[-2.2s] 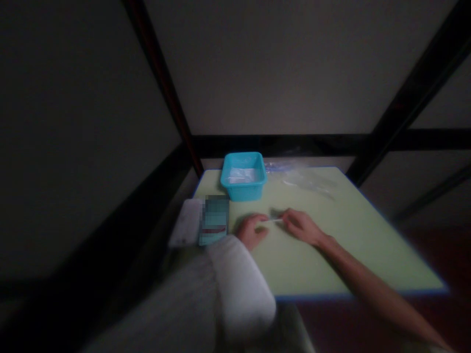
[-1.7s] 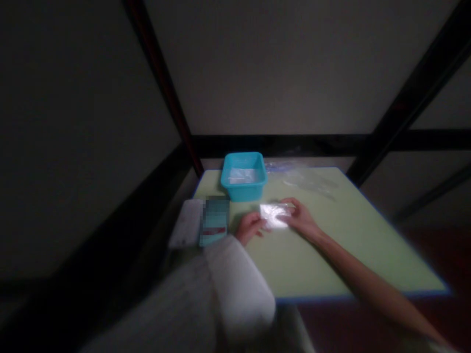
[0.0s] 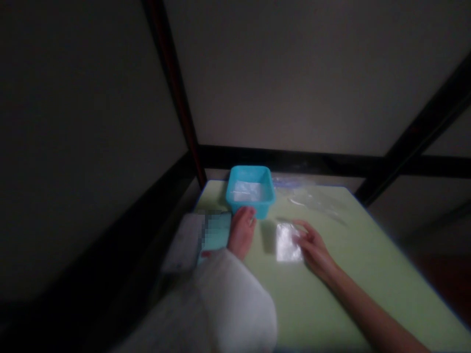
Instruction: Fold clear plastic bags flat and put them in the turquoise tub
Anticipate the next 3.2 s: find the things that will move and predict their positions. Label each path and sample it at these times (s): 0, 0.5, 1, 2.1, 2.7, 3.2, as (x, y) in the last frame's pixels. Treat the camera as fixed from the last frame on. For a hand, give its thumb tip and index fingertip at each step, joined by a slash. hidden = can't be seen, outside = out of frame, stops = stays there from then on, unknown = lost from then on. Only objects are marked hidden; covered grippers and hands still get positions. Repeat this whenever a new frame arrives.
small folded clear plastic bag: (289, 242) (303, 219) (274, 196) (263, 202) (264, 200) (266, 199)
turquoise plastic tub: (250, 191) (257, 193) (265, 195) (272, 197) stops
left hand: (251, 208)/(248, 212) (253, 212)/(247, 219) (259, 220)/(254, 218) (261, 221)/(258, 211) stops
right hand: (292, 239)/(294, 224) (306, 215)/(308, 198) (271, 191)/(267, 181) (272, 216)/(260, 208) (273, 216)/(272, 212) (274, 224)/(269, 218)

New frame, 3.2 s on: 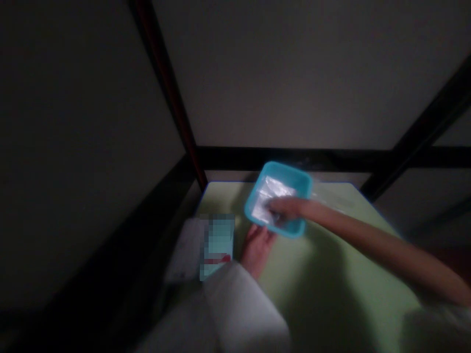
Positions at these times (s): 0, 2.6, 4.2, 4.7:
small folded clear plastic bag: (271, 200) (266, 202) (257, 191) (257, 191)
turquoise plastic tub: (279, 200) (272, 198) (257, 192) (257, 192)
large clear plastic bag: (325, 198) (325, 198) (322, 192) (307, 231)
left hand: (269, 225)/(266, 218) (265, 222)/(261, 222) (276, 239)/(272, 236) (273, 254)/(262, 229)
right hand: (280, 226)/(274, 219) (264, 203)/(262, 198) (325, 184)/(328, 188) (311, 214)/(302, 217)

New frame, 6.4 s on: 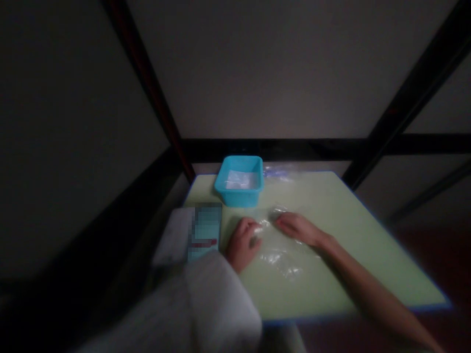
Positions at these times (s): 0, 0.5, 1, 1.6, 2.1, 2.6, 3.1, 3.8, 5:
large clear plastic bag: (283, 244) (286, 255) (291, 252) (282, 259) (285, 255) (288, 260) (296, 267) stops
left hand: (257, 239)/(263, 229) (269, 261)/(279, 238) (268, 262)/(277, 238) (263, 256)/(269, 234) (262, 257)/(269, 234) (266, 254)/(267, 242) unknown
right hand: (279, 227)/(277, 229) (281, 233)/(285, 237) (302, 221)/(302, 224) (274, 240)/(264, 237) (286, 218)/(284, 213) (280, 226)/(274, 223) (280, 231)/(271, 231) (274, 223)/(263, 215) (271, 227)/(261, 220)

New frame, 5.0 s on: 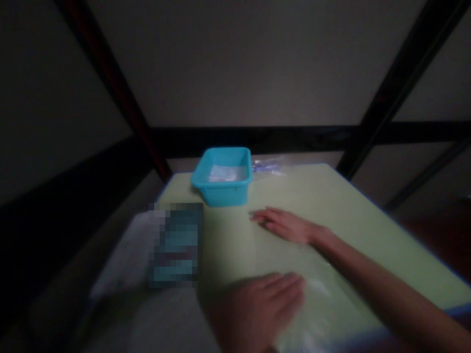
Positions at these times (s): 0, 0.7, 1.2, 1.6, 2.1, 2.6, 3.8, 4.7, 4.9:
large clear plastic bag: (300, 277) (300, 276) (299, 272) (297, 273) (297, 272) (297, 270) (293, 269) stops
left hand: (299, 349)/(309, 302) outside (290, 328)/(303, 280) (279, 310)/(287, 264) (282, 311)/(286, 266) (281, 310)/(287, 268) (290, 305)/(300, 260) (257, 244)/(260, 224) (246, 233)/(242, 214)
right hand: (265, 228)/(252, 221) (265, 227)/(252, 222) (293, 188)/(282, 190) (296, 224)/(294, 221) (294, 223)/(285, 223) (289, 200)/(288, 201) (279, 198)/(280, 204) (281, 203)/(282, 204) (282, 204)/(282, 205)

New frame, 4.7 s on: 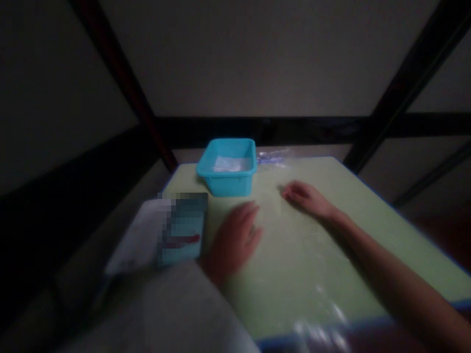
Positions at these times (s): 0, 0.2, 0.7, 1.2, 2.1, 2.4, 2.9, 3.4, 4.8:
large clear plastic bag: (294, 256) (294, 256) (294, 256) (293, 250) (286, 221) (284, 218) stops
left hand: (259, 233)/(263, 214) (249, 223)/(245, 205) (250, 228)/(255, 198) (262, 241)/(275, 226) (265, 251)/(278, 241) (257, 239)/(267, 230) (274, 265)/(280, 233) (271, 268)/(278, 232) (269, 268)/(277, 233)
right hand: (284, 194)/(285, 196) (285, 195)/(285, 197) (286, 197)/(285, 197) (293, 196)/(290, 196) (296, 216)/(294, 220) (289, 232)/(289, 237) (291, 237)/(290, 240) (310, 252)/(311, 252) (322, 241)/(306, 235)

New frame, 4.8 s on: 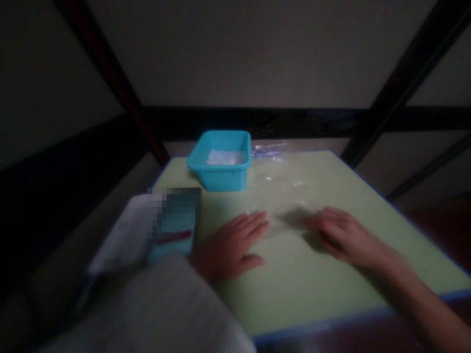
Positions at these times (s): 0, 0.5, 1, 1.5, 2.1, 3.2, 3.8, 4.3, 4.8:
large clear plastic bag: (280, 211) (281, 214) (277, 214) (278, 214) (281, 217) (280, 220) stops
left hand: (264, 264)/(272, 228) (266, 268)/(275, 235) (293, 293)/(296, 248) (285, 295)/(295, 246) (264, 243)/(271, 220) (272, 248)/(270, 214) (314, 251)/(305, 216) (293, 243)/(284, 213) (256, 230)/(252, 207)
right hand: (318, 236)/(301, 230) (313, 240)/(306, 250) (306, 251)/(311, 267) unknown

